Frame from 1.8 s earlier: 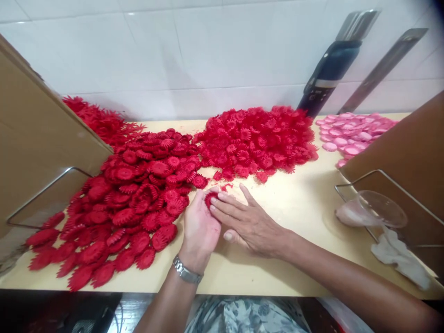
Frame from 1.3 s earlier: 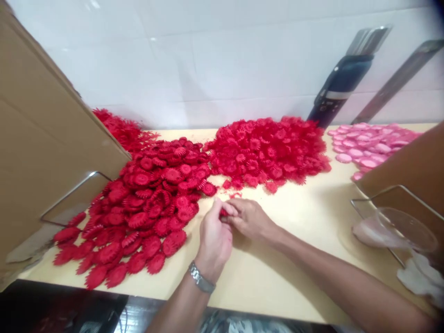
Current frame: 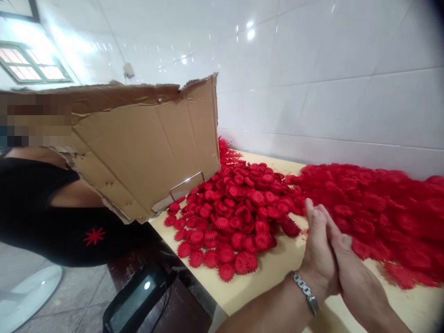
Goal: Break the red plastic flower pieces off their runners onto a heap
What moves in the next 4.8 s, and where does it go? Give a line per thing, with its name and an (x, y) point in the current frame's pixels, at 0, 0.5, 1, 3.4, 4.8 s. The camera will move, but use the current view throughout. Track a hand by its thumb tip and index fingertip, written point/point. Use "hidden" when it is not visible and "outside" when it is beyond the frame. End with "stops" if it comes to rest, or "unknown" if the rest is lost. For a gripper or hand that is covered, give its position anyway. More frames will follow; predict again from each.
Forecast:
left hand: (313, 213)/(310, 204) (309, 210)/(313, 202) (313, 208)/(325, 199) unknown
right hand: (333, 232)/(321, 210) (331, 231)/(321, 207) (332, 217)/(324, 195) (360, 198)/(350, 177) unknown

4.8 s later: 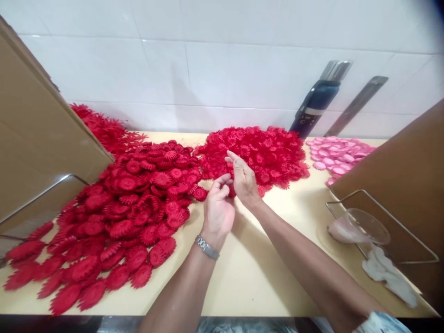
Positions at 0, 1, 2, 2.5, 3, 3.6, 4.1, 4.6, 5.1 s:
stack of red plastic flower pieces: (230, 190) (234, 183) (238, 188) (241, 189) hidden hidden hidden hidden hidden
left hand: (230, 183)/(230, 173) (239, 183)/(241, 179) (234, 178)/(235, 193) (241, 187)/(238, 187) (206, 175)/(224, 167) (207, 173)/(227, 163) (207, 173)/(236, 163) (213, 173)/(244, 165) (227, 172)/(244, 164)

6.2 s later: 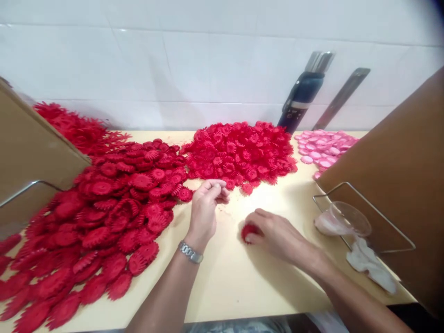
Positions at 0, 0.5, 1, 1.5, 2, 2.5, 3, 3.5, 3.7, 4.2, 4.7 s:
stack of red plastic flower pieces: (250, 231) (228, 228) (201, 224) (215, 224) (217, 217) (216, 223) (222, 225) (215, 219) (216, 215) (212, 220) (215, 232)
left hand: (223, 187)/(226, 187) (228, 221)/(235, 211) (213, 216)/(212, 215) (219, 200)/(221, 222) (226, 217)/(225, 211) (222, 207)/(219, 224) (232, 223)/(231, 224) (222, 219)/(223, 216) (220, 218)/(224, 211) (221, 214)/(221, 219) (219, 207)/(220, 229)
right hand: (256, 235)/(253, 236) (223, 219)/(224, 212) (224, 209)/(221, 212) (219, 215)/(222, 218) (246, 184)/(242, 179) (220, 219)/(223, 217) (243, 196)/(240, 202) (242, 190)/(237, 190) (239, 194)/(233, 195) (238, 197)/(232, 196) (219, 222)/(221, 220)

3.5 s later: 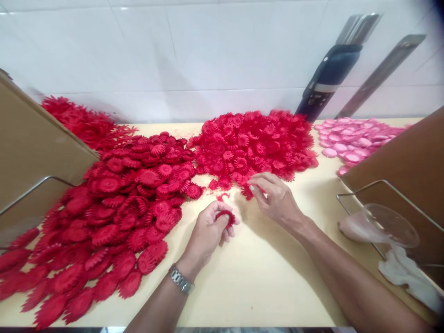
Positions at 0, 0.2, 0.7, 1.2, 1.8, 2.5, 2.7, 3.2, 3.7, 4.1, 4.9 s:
stack of red plastic flower pieces: (225, 218) (226, 215) (223, 219) (227, 232) (224, 218) (227, 214) (226, 216) (228, 213) (210, 210) (221, 214) (220, 213)
left hand: (232, 218)/(233, 214) (230, 217)/(234, 210) (232, 213)/(230, 217) (229, 206)/(229, 228) (235, 213)/(232, 220) (238, 213)/(234, 223) (239, 213)/(232, 223) (232, 212)/(235, 212) (222, 209)/(224, 206) (232, 212)/(233, 212) (231, 212)/(227, 208)
right hand: (254, 186)/(248, 186) (251, 191)/(244, 192) (249, 194)/(243, 193) (229, 222)/(231, 220) (255, 183)/(250, 176) (233, 211)/(231, 202) (234, 214)/(235, 211) (235, 209)/(241, 210) (238, 212)/(239, 210) (233, 213)/(232, 205) (233, 209)/(239, 215)

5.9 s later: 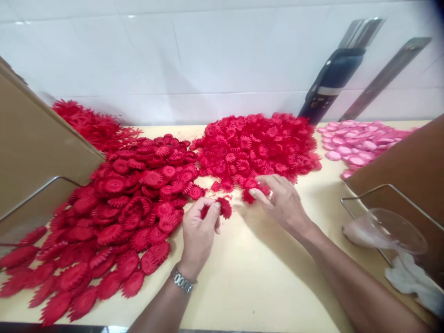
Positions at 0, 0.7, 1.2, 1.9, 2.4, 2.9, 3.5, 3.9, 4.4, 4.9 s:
stack of red plastic flower pieces: (218, 208) (227, 215) (226, 220) (220, 216) (224, 220) (215, 215) (216, 214) (224, 221) (218, 216) (223, 216)
left hand: (218, 203)/(217, 212) (236, 214)/(235, 213) (242, 219)/(240, 220) (226, 212)/(223, 218) (230, 217)/(233, 224) (219, 214)/(221, 216) (228, 215)/(223, 206) (235, 217)/(233, 218) (228, 212)/(225, 210) (233, 213)/(229, 204)
right hand: (252, 191)/(255, 187) (234, 212)/(246, 223) (236, 215)/(246, 226) (238, 217)/(245, 225) (234, 218)/(233, 218) (245, 196)/(246, 199) (241, 202)/(252, 214) (239, 207)/(248, 218) (248, 193)/(254, 206) (237, 210)/(238, 218)

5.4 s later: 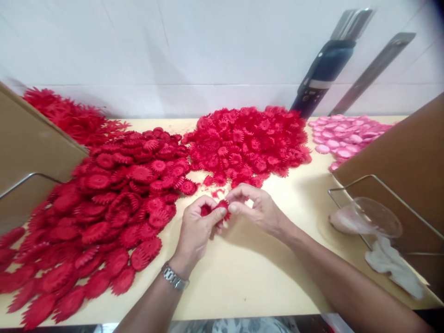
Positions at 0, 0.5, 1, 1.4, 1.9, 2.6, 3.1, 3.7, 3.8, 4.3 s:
stack of red plastic flower pieces: (216, 212) (217, 209) (217, 209) (217, 210) (219, 214) (217, 215) (224, 209) (222, 214) (219, 213) (184, 194)
left hand: (228, 208)/(218, 213) (228, 210)/(223, 204) (227, 208)/(224, 200) (230, 209)/(229, 206) (232, 212)/(231, 209) (220, 204)/(213, 221) (223, 205)/(222, 223) (221, 207)/(215, 221) (218, 206)/(212, 220) (193, 193)/(189, 207)
right hand: (228, 204)/(229, 203) (227, 207)/(230, 209) (230, 201)/(238, 213) (226, 203)/(235, 218) (228, 200)/(240, 215) (228, 206)/(229, 210) (229, 207)/(232, 216) (230, 212)/(235, 221) (231, 213)/(238, 222) (247, 191)/(250, 203)

